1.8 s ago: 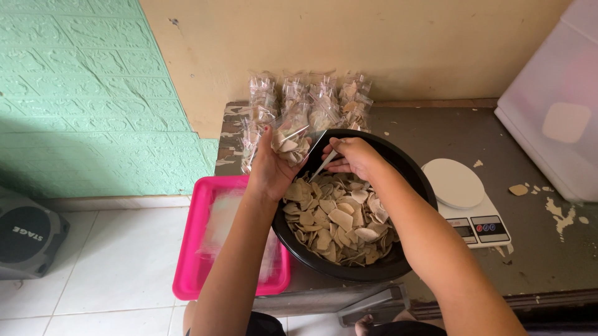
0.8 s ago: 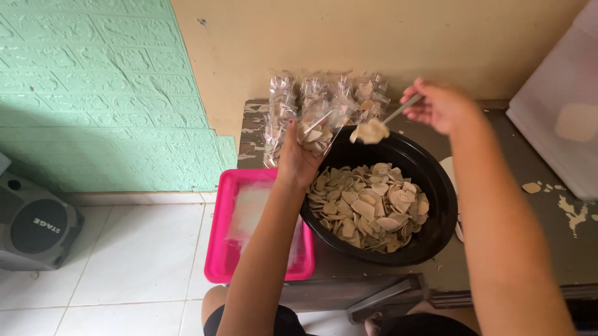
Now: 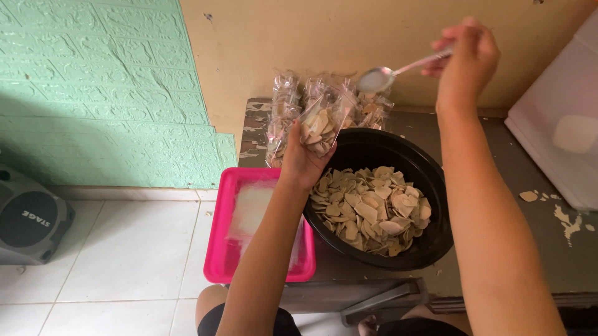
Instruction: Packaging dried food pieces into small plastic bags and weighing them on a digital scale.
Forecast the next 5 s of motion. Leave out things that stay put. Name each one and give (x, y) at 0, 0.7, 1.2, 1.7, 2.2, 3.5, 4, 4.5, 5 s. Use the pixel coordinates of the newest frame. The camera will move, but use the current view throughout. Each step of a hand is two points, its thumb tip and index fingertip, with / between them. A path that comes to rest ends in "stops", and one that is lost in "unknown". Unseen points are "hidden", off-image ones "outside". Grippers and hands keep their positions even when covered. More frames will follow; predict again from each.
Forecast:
metal spoon: (400, 71) (363, 143) (346, 154) (349, 161) (346, 160) (408, 82) (345, 92) (384, 123) (355, 153)
left hand: (297, 121)/(323, 117) (296, 119)/(323, 121) (296, 119)/(322, 120) (296, 119)/(324, 121) (296, 119)/(324, 120) (296, 121)/(317, 115) stops
right hand: (467, 30)/(451, 29) (373, 114)/(367, 120) (358, 126)/(350, 137) (361, 132)/(354, 144) (363, 132)/(353, 143) (452, 45)/(434, 58) (370, 39)/(361, 55) (422, 76)/(404, 91) (367, 123)/(360, 137)

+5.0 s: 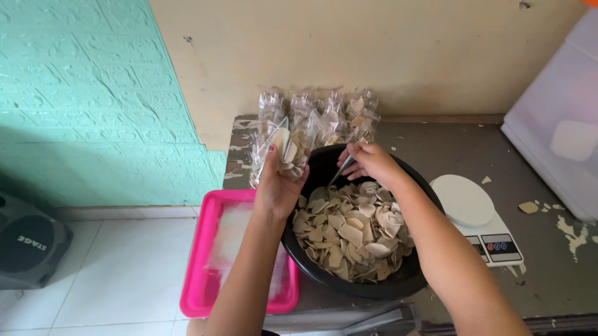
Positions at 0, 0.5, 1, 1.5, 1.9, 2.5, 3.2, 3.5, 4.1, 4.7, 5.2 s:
small clear plastic bag of dried chips: (289, 149) (290, 146) (290, 149) (289, 150) (289, 151) (290, 151) (290, 150) (290, 149) (291, 148) (291, 153) (300, 155)
metal spoon: (336, 175) (332, 178) (332, 181) (331, 179) (334, 176) (339, 181) (337, 183) (338, 180) (370, 146) (320, 115) (350, 118)
left hand: (270, 144)/(291, 141) (269, 146)/(290, 141) (269, 146)/(290, 142) (270, 147)/(290, 142) (270, 146)/(290, 143) (269, 147)/(290, 142) (269, 146)/(291, 142) (269, 145)/(291, 140) (265, 143)/(290, 140) (271, 148)/(290, 141) (289, 148)/(299, 146)
right hand: (347, 143)/(341, 157) (347, 147)/(339, 159) (344, 153)/(338, 164) (347, 150)/(339, 161) (350, 146)/(344, 157) (354, 153)/(347, 163) (347, 155)/(342, 165) (353, 151)/(347, 162) (397, 112)/(387, 124) (348, 63)/(340, 82) (371, 68)/(363, 88)

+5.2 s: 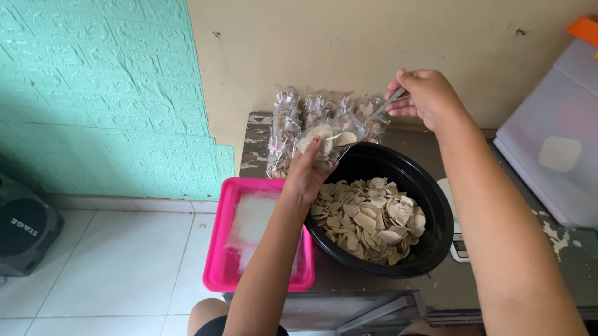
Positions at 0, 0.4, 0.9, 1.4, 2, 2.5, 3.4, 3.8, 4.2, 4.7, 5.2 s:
small clear plastic bag of dried chips: (326, 145) (320, 144) (323, 147) (433, 179) (479, 189) (477, 204) (480, 205) (477, 204) (472, 203) (459, 165) (380, 140)
metal spoon: (376, 113) (407, 114) hidden hidden hidden hidden hidden hidden hidden hidden hidden
left hand: (319, 136)/(323, 137) (318, 138)/(318, 139) (313, 137)/(324, 140) (325, 145)/(330, 144) stops
right hand: (400, 70)/(390, 87) (455, 72)/(436, 86) (349, 153)/(345, 141) (449, 171)/(449, 169) (489, 193)/(491, 194) (494, 222)/(498, 217) (522, 227)/(520, 228) (502, 215)/(500, 214) (490, 209)/(492, 214) (473, 169)/(473, 163) (392, 152)/(391, 150)

